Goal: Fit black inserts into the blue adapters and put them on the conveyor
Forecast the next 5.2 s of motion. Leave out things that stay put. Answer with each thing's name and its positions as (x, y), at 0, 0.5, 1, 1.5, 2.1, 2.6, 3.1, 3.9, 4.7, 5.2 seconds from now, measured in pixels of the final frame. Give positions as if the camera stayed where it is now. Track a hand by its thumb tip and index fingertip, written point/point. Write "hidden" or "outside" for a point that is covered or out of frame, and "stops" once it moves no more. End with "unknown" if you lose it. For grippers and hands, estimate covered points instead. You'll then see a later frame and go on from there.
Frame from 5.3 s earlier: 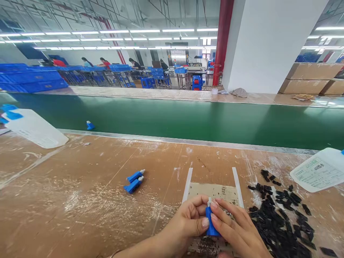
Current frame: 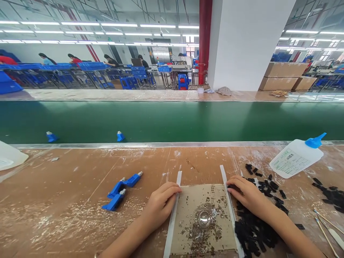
blue adapter with white tip: (120, 137) (120, 137) (120, 137) (120, 137) (138, 126) (162, 191) (165, 196) (200, 251) outside (168, 221)
small black insert: hidden hidden hidden hidden (232, 213) (213, 221) (212, 223) (217, 248) hidden hidden
left hand: (173, 192)/(182, 194) (172, 192)/(180, 193) (171, 188)/(178, 180) (141, 151)/(135, 145) (150, 129)/(150, 132) (168, 196)/(170, 195) (170, 202)/(175, 197) outside/(199, 230) outside/(200, 251) unknown
right hand: (230, 189)/(225, 187) (239, 192)/(229, 188) (235, 200)/(228, 196) (242, 226)/(227, 211) (232, 212)/(227, 210) (219, 231)/(209, 210) (221, 233)/(208, 209) outside/(226, 254) outside (244, 241)/(236, 223)

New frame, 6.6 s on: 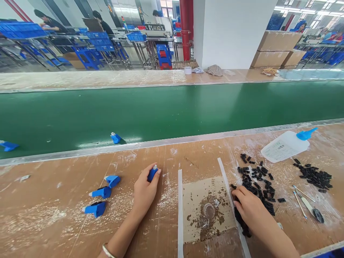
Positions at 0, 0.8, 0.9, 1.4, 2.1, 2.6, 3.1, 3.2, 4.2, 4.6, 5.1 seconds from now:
blue adapter with white tip: (153, 173) (117, 185) (112, 187) stops
blue adapter with white tip: (116, 138) (116, 138) (116, 138) (116, 138) (198, 179) (221, 232) (224, 228) (224, 225) (134, 176) (122, 178) (122, 178)
small black insert: (235, 199) (215, 213) (215, 213) (217, 215) (240, 217) (236, 225) (232, 225) hidden hidden hidden hidden
left hand: (159, 171)/(156, 166) (135, 171)/(134, 163) (141, 170)/(140, 162) (148, 151)/(142, 146) (194, 171)/(198, 167) (222, 222)/(227, 201) (223, 225)/(226, 202) (222, 222)/(225, 202) (138, 172)/(135, 166) (151, 172)/(150, 167) (155, 174)/(156, 169)
right hand: (240, 198)/(230, 198) (219, 218)/(211, 205) (219, 219)/(211, 206) (220, 220)/(213, 206) (243, 225)/(241, 203) (242, 236)/(239, 224) (237, 235)/(228, 224) (237, 245)/(226, 222) (240, 171)/(235, 167) (237, 175)/(230, 172) (230, 191)/(222, 181)

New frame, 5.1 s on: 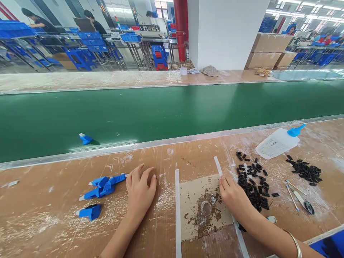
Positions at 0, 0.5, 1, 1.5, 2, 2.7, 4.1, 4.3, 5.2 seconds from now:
blue adapter with white tip: (85, 139) (85, 139) (85, 139) (85, 139) (85, 139) (85, 139) (201, 240) (202, 236) (211, 215)
small black insert: hidden hidden (221, 206) (214, 210) (211, 210) (213, 210) (230, 222) (228, 222) hidden
left hand: (152, 175)/(152, 169) (152, 175)/(154, 170) (153, 175)/(154, 170) (153, 176)/(154, 170) (154, 176)/(155, 169) (140, 141)/(125, 136) (219, 231)/(220, 209) (219, 232)/(219, 210) (214, 217)/(218, 200)
right hand: (227, 189)/(219, 179) (230, 190)/(219, 185) (221, 207)/(220, 208) (218, 212)/(208, 201) (217, 212)/(202, 197) (219, 212)/(209, 193) (231, 234)/(230, 224) (231, 235)/(227, 224) (227, 239)/(218, 214)

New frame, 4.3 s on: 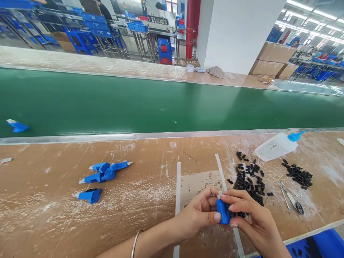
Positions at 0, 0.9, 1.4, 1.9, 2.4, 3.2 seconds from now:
blue adapter with white tip: (223, 210) (221, 200) (179, 180) (172, 178) (166, 175) (121, 184)
small black insert: hidden hidden hidden (238, 171) (247, 186) (212, 201)
left hand: (223, 219)/(221, 201) (218, 206)/(220, 193) (183, 180)/(183, 180) (177, 179)/(177, 178) (172, 172)/(170, 170) (154, 169)/(153, 162)
right hand: (233, 222)/(230, 212) (228, 227)/(220, 204) (241, 172)/(236, 167) (237, 171)/(233, 168) (250, 190)/(246, 185) (216, 205)/(207, 191)

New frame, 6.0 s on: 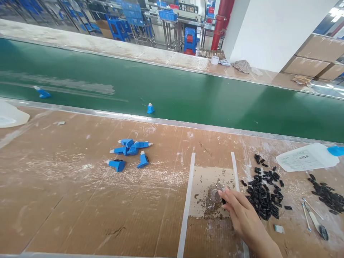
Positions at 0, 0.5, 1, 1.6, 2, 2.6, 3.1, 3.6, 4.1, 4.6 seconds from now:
blue adapter with white tip: (150, 109) (150, 109) (165, 107) (231, 199) (231, 204) (228, 202) (227, 204) (165, 163) (146, 161) (146, 161)
small black insert: (224, 201) (238, 201) (249, 200) (255, 201) (235, 208) hidden hidden hidden hidden hidden
small black insert: hidden hidden hidden hidden hidden hidden hidden hidden (239, 184) (227, 197)
right hand: (230, 205)/(223, 191) (242, 205)/(245, 188) (254, 207)/(265, 189) (259, 206)/(260, 187) (240, 217)/(242, 194) (234, 215)/(226, 203) (228, 217)/(226, 200) (250, 187)/(242, 181) (242, 187)/(233, 183) (230, 200)/(224, 193)

